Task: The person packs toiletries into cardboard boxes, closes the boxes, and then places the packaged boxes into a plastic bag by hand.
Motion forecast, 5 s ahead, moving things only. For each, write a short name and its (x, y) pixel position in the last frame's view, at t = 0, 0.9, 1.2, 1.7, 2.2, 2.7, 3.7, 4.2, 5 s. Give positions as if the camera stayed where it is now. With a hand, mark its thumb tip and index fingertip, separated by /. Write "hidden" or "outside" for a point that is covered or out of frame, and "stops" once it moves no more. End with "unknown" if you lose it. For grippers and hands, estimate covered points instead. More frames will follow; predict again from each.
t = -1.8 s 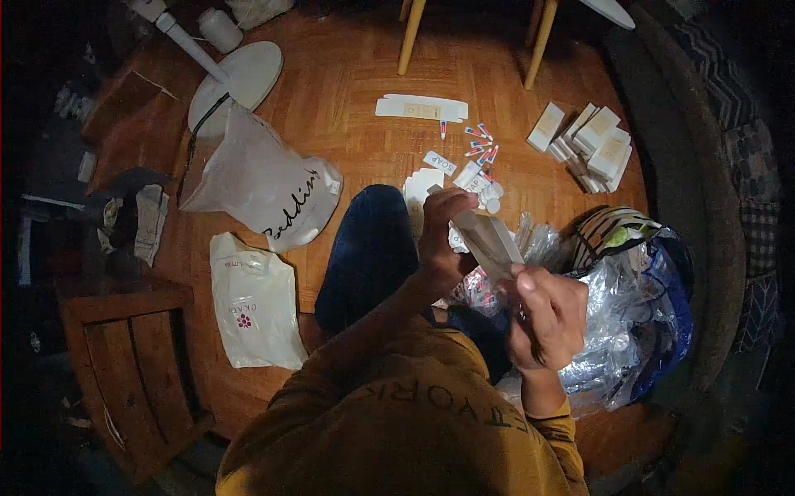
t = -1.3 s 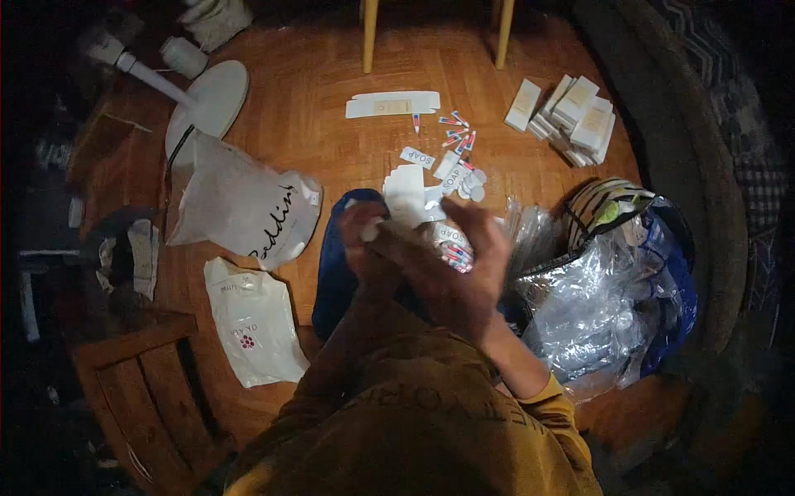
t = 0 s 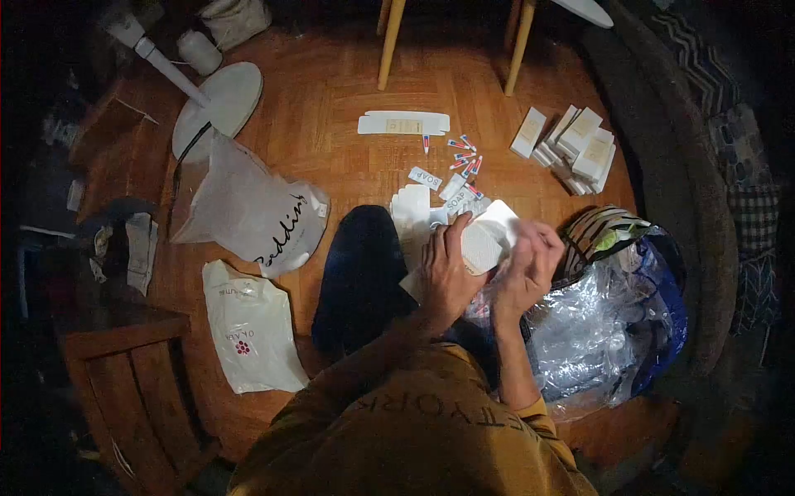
white cardboard box with tan label: (470, 248) (473, 335) (473, 332) (480, 340) (487, 342) (491, 341) (489, 339) (487, 339) (430, 247)
left hand: (492, 259)/(465, 212) (482, 290)/(481, 279) (480, 285)/(478, 274) (490, 288)/(495, 279) (495, 300)/(494, 281) (505, 329)/(520, 332) (506, 321)/(514, 283) (498, 316)/(508, 286) (402, 200)/(397, 191)
right hand: (502, 238)/(526, 222) (506, 288)/(501, 283) (509, 290)/(503, 286) (518, 301)/(518, 289) (521, 301)/(524, 301) (521, 298)/(517, 291) (531, 301)/(525, 294) (515, 302)/(516, 288) (454, 300)/(458, 276)

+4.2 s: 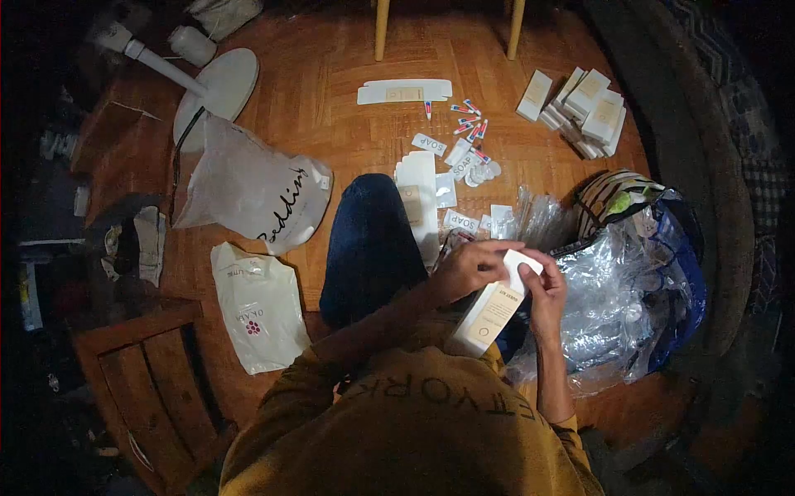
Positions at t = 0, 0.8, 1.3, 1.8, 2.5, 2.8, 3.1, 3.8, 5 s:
white cardboard box with tan label: (496, 306) (433, 212) (525, 99) (536, 93) stops
white cardboard box with tan label: (419, 205) (419, 205) (419, 205) (424, 188) (420, 202) (455, 217) (481, 254) (484, 217) (500, 287)
left hand: (506, 281)/(517, 250) (401, 163)/(395, 154) (417, 168)/(417, 157) (419, 184)/(419, 176) (380, 203)/(370, 187) (456, 199)/(479, 197) (498, 243)/(514, 255) (501, 177)/(507, 180) (506, 233)/(506, 215)
right hand: (524, 267)/(525, 252) (460, 266)/(465, 241) (522, 123)/(517, 124) (435, 160)/(440, 160) (422, 194)/(434, 192) (463, 222)/(483, 200) (506, 235)/(518, 192) (500, 256)/(496, 242) (538, 232)/(537, 224)

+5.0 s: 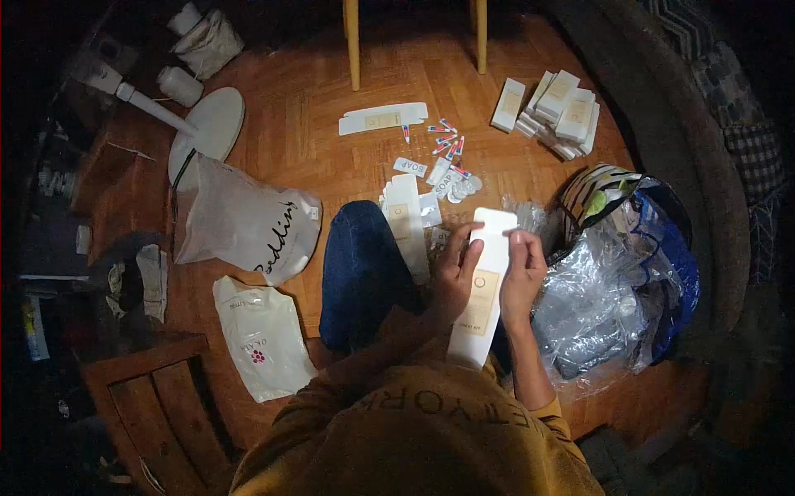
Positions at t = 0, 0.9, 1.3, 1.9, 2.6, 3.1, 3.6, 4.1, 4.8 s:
white cardboard box with tan label: (479, 295) (480, 320) (478, 319) (472, 312) (472, 307) (472, 307) (470, 306) (466, 310) (396, 185)
left hand: (477, 244)/(476, 227) (499, 299)/(519, 315) (509, 301)/(517, 313) (502, 298)/(517, 294) (503, 306)/(511, 300) (489, 290)/(509, 298) (488, 285)/(506, 296) (491, 277)/(507, 298) (440, 213)/(384, 173)
right hand: (510, 238)/(509, 232) (536, 281)/(510, 272) (517, 281)/(512, 263) (519, 271)/(512, 252) (519, 268)/(510, 251) (520, 271)/(519, 263) (523, 273)/(520, 263) (496, 274)/(491, 259) (436, 222)/(436, 221)

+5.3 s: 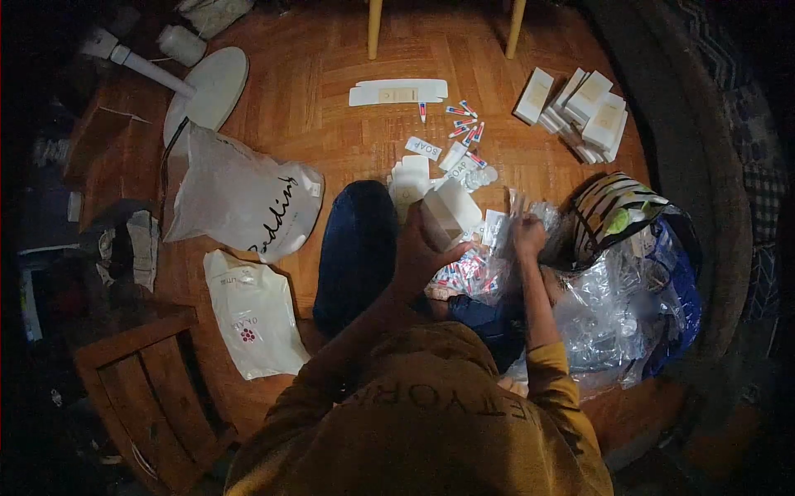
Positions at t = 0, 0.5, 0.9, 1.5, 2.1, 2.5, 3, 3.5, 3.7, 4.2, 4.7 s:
white cardboard box with tan label: (447, 216) (456, 227) (463, 230) (466, 235) (439, 209) (400, 185) (394, 193) (404, 201) (410, 208) (412, 226) (407, 219)
toothbrush in clear wrapper: (518, 221) (534, 203) (515, 242) (511, 249) (471, 223) hidden hidden hidden hidden hidden hidden
small white sachet: (496, 227) (496, 227) (496, 227) (496, 227) (496, 227) (496, 227) (484, 224) (493, 224) (506, 209) (480, 240) (445, 217)
left hand: (470, 248)/(430, 201) (473, 261)/(441, 207) (475, 258)/(451, 204) (477, 262)/(460, 208) (462, 226)/(438, 180) (413, 207)/(374, 166) (413, 211)/(374, 179) (416, 220)/(379, 182) (425, 226)/(391, 187) (440, 233)/(426, 194) (434, 225)/(425, 193)
right hand: (515, 219)/(522, 220) (533, 209)/(545, 191) (538, 255)/(526, 237) (578, 209)/(565, 179) (468, 234)/(474, 223) (499, 227)/(500, 226) (482, 226)/(488, 213) (496, 236)/(504, 226) (501, 213)/(508, 211) (486, 238)/(479, 225) (466, 223)/(467, 217)

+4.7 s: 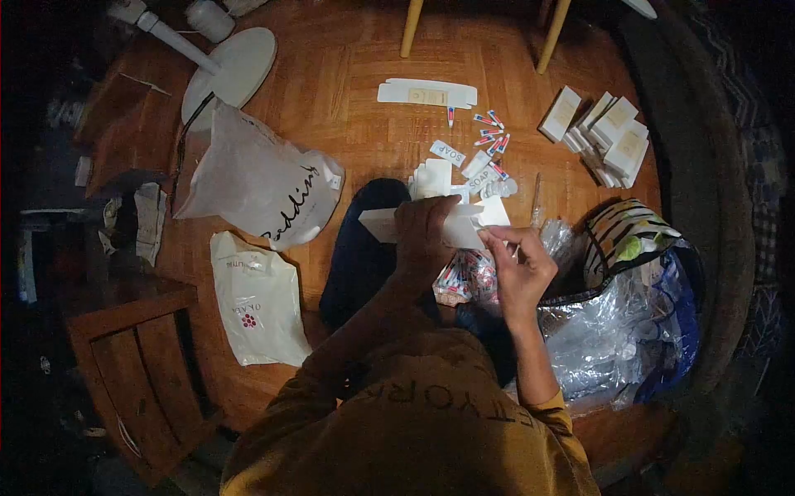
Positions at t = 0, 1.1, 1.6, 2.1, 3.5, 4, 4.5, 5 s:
white cardboard box with tan label: (435, 224) (462, 184) (469, 199) (453, 190) (500, 244) (481, 314) (469, 322) (475, 329)
small round white soap: hidden (523, 198) (486, 206) hidden hidden hidden hidden hidden
left hand: (459, 234)/(457, 201) (468, 198)/(443, 156) (487, 210)/(468, 167) (465, 213)/(437, 171) (527, 276)/(494, 225) (492, 278)/(489, 248) (481, 266)/(486, 261) (497, 269)/(492, 265)
right hand: (495, 236)/(497, 231) (523, 199)/(522, 192) (512, 225)/(507, 211) (490, 154)/(484, 147) (523, 266)/(530, 238) (524, 272)/(517, 270) (512, 278)/(511, 264) (512, 280)/(508, 272)

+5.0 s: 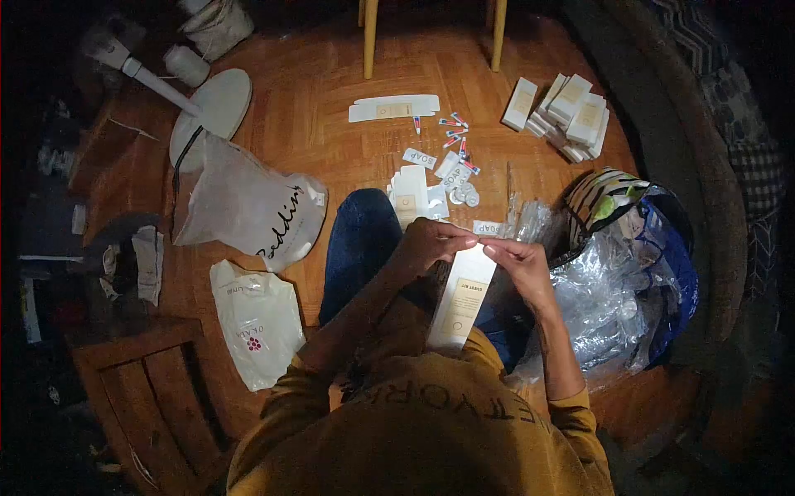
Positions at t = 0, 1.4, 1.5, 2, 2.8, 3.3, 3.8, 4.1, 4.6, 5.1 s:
white cardboard box with tan label: (462, 301) (462, 298) (463, 298) (461, 301) (462, 268) (523, 71) (526, 102) stops
flat white cardboard box with tan label: (410, 201) (410, 201) (410, 201) (410, 201) (410, 201) (410, 201) (410, 201) (414, 216) (409, 206) (409, 207)
left hand: (470, 239)/(468, 239) (477, 237)/(466, 243) (479, 238)/(466, 244) (467, 252)/(465, 250) (470, 279)/(471, 267) (384, 197)/(377, 185) (380, 194)/(376, 185) (383, 198)/(378, 189) stops
right hand: (488, 249)/(484, 244) (494, 245)/(483, 245) (495, 245)/(484, 245) (490, 253)/(483, 250) (510, 264)/(468, 229) (516, 81)/(524, 68) (485, 113)/(492, 111) (411, 206)/(428, 188) (408, 219)/(425, 206) (415, 216)/(430, 206)

